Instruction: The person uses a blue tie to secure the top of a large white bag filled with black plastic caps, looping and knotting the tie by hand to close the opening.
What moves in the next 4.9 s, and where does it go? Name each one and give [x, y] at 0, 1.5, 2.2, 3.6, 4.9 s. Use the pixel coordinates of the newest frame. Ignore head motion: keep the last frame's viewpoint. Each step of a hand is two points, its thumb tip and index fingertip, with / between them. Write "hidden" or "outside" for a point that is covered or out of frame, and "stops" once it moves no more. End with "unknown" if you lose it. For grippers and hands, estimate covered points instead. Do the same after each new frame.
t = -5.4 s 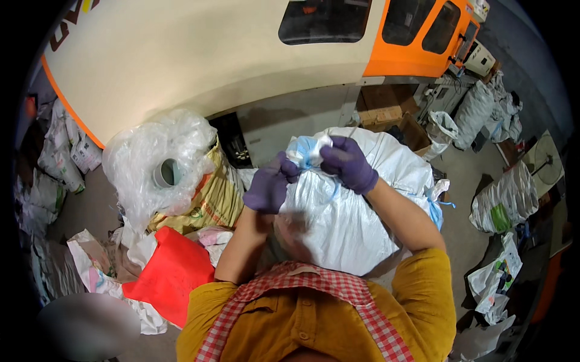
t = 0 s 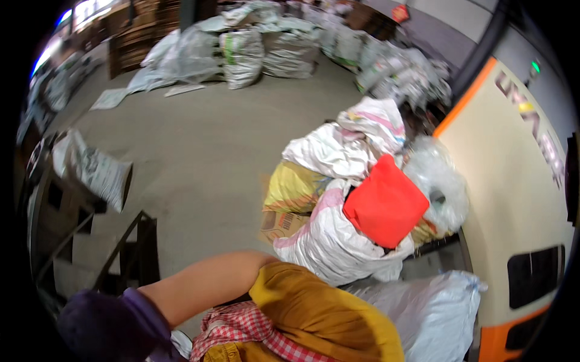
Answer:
bundle of blue plastic ties: hidden hidden [294, 191] [307, 190] [316, 180]
left hand: [119, 309]/[120, 305] [264, 151]/[269, 150] [271, 142]/[273, 144] [208, 159]/[210, 163] [288, 178]/[287, 180]
right hand: [94, 335]/[80, 330] [307, 196]/[309, 192] [269, 196]/[270, 192] [301, 183]/[298, 183] [307, 190]/[304, 191]

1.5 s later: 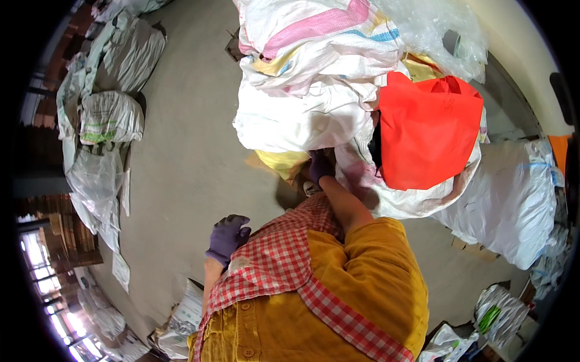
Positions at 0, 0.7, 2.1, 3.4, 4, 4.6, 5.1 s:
bundle of blue plastic ties: hidden [301, 175] [311, 166] [313, 165] [318, 172] [328, 186] [331, 184]
left hand: [246, 230]/[246, 221] [233, 204]/[236, 198] [220, 250]/[223, 245] [291, 201]/[292, 202] [280, 213]/[285, 209] [306, 197]/[309, 187] [319, 188]/[316, 186]
right hand: [313, 162]/[310, 153] [291, 211]/[286, 204] [301, 176]/[300, 181] [319, 186]/[316, 185] [309, 190]/[307, 186] [319, 205]/[317, 197] [316, 202]/[317, 191]

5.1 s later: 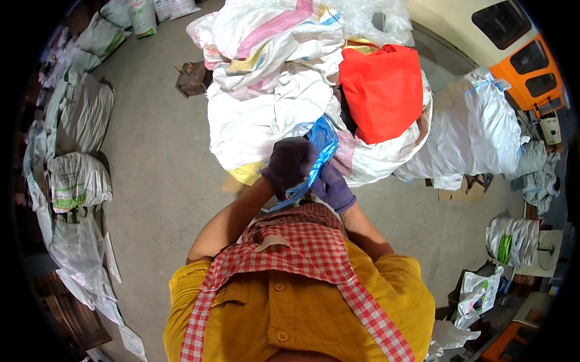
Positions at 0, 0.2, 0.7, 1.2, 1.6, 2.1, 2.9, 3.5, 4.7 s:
bundle of blue plastic ties: [322, 149] [325, 148] [329, 153] [329, 154] [328, 153] [326, 154] [325, 158] [325, 159] [334, 155]
single blue plastic tie: hidden hidden hidden hidden hidden hidden [300, 110] [270, 128] [123, 136]
left hand: [313, 155]/[309, 155] [313, 155]/[309, 155] [315, 158]/[312, 158] [321, 164]/[322, 157] [323, 162]/[318, 158] [314, 149]/[312, 150] [286, 121]/[287, 125] [236, 101]/[241, 101] [33, 154]/[29, 155]
right hand: [313, 172]/[311, 161] [315, 171]/[313, 160] [320, 178]/[320, 171] [323, 178]/[321, 173] [325, 171]/[319, 169] [333, 171]/[328, 166] [343, 171]/[336, 164] [340, 173]/[335, 172] [352, 165]/[350, 165]

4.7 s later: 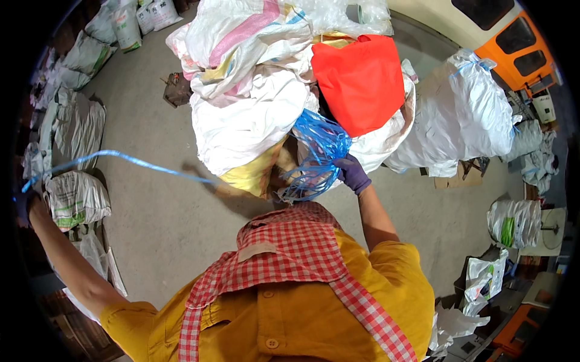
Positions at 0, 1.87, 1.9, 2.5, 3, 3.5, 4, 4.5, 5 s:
bundle of blue plastic ties: [321, 152] [280, 21] [285, 14] stops
single blue plastic tie: [113, 154] [165, 164] [172, 156] [269, 196] [329, 189] [400, 241] [406, 267] [426, 287] [422, 285]
large metal sack needle: hidden hidden hidden hidden hidden [450, 264] [447, 272] [443, 281] hidden
left hand: [30, 180]/[26, 181] [169, 178]/[172, 180] [173, 171]/[177, 173] [254, 210]/[255, 209] [313, 212]/[313, 216] [356, 195]/[352, 198] [332, 185]/[328, 178] [452, 279]/[453, 277] [437, 280]/[435, 279]
right hand: [335, 160]/[334, 161] [301, 5]/[293, 4] [285, 28]/[274, 27] [288, 185]/[279, 176] [306, 242]/[297, 237] [446, 256]/[446, 245] [454, 301]/[455, 293] [437, 281]/[431, 275] [441, 286]/[443, 283]

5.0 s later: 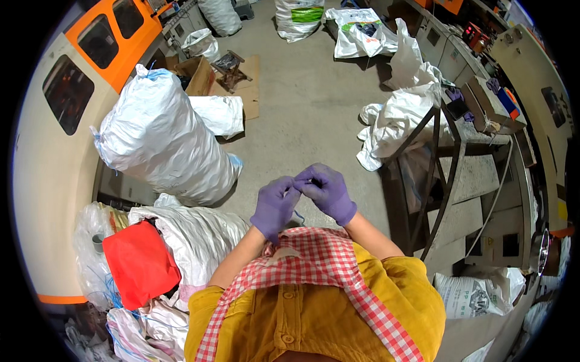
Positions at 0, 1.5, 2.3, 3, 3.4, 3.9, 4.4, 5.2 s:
single blue plastic tie: [298, 216] [294, 216] [297, 191] [295, 193] [287, 190] [284, 216] [291, 173] [331, 75]
large metal sack needle: hidden [310, 180] [308, 184] [304, 187] [300, 184] [313, 186] [309, 139] [371, 45]
left hand: [297, 188]/[297, 187] [294, 192]/[295, 187] [296, 193]/[300, 186] [299, 197]/[298, 184] [305, 194]/[295, 172] [271, 185]/[273, 184] [286, 153]/[286, 150] [301, 55]/[303, 58]
right hand: [301, 186]/[300, 179] [339, 156]/[322, 170] [327, 159]/[315, 170] [319, 164]/[307, 174] [322, 165]/[303, 172] [284, 187]/[284, 185] [290, 159]/[291, 156] [369, 56]/[365, 56]

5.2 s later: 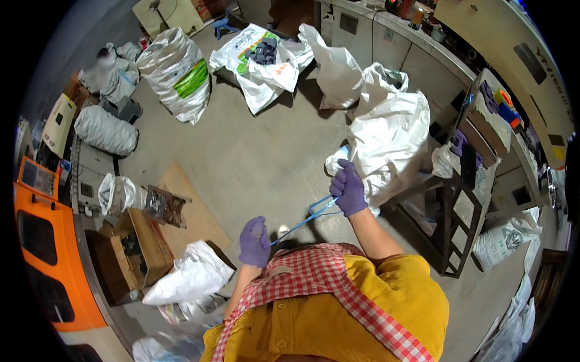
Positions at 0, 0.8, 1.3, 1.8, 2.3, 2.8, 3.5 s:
single blue plastic tie: [310, 215] [343, 110] [354, 85] [408, 53] [441, 34] [452, 43] [452, 43]
large metal sack needle: [349, 154] [365, 60] [380, 36] [424, 3] [452, 2] stops
left hand: [259, 221]/[262, 220] [259, 128]/[261, 130] [272, 94]/[271, 95] [291, 53]/[291, 56] [306, 49]/[305, 51] [311, 54]/[310, 54] [338, 58]/[335, 59]
right hand: [346, 163]/[339, 163] [360, 76]/[362, 74] [376, 52]/[378, 50] [424, 21]/[426, 21] [453, 14]/[456, 15] [443, 35]/[445, 38] [308, 149]/[307, 155]

